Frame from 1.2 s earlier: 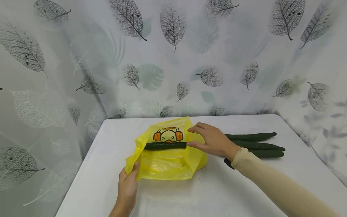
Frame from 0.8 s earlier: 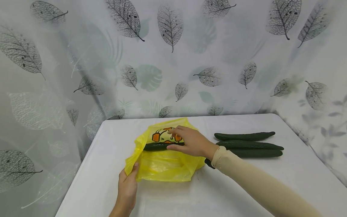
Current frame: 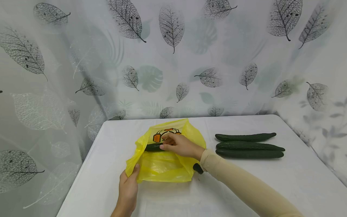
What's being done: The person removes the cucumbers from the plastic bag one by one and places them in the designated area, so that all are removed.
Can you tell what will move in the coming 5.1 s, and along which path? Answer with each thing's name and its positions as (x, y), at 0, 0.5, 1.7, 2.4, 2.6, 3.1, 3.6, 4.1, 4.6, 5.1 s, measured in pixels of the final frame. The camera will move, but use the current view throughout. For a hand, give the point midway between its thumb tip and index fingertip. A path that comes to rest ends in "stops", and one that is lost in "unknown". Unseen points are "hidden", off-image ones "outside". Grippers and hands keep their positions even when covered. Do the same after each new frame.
dark green cucumber: (171, 146) (172, 147) (171, 152) (171, 153) (172, 152) (173, 150) (174, 135) (182, 123) (193, 111) (204, 105)
yellow plastic bag with duck print: (166, 154) (166, 154) (166, 153) (165, 151) (164, 151) (163, 152) (161, 155) (157, 155) (157, 153) (161, 157)
right hand: (162, 142) (165, 146) (168, 152) (169, 153) (169, 152) (172, 151) (175, 138) (182, 124) (192, 112) (201, 107)

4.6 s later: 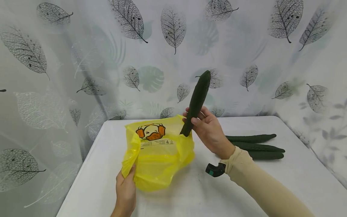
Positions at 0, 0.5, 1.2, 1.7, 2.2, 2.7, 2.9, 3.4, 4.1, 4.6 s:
dark green cucumber: (194, 111) (205, 105) (212, 105) (216, 120) (223, 134) (239, 148) (246, 154) (250, 160) stops
left hand: (135, 158) (135, 159) (133, 160) (132, 159) (131, 158) (128, 157) (129, 157) stops
right hand: (193, 112) (202, 107) (211, 108) (216, 119) (223, 134) (239, 149) (244, 154) (249, 161) (248, 163) (249, 164)

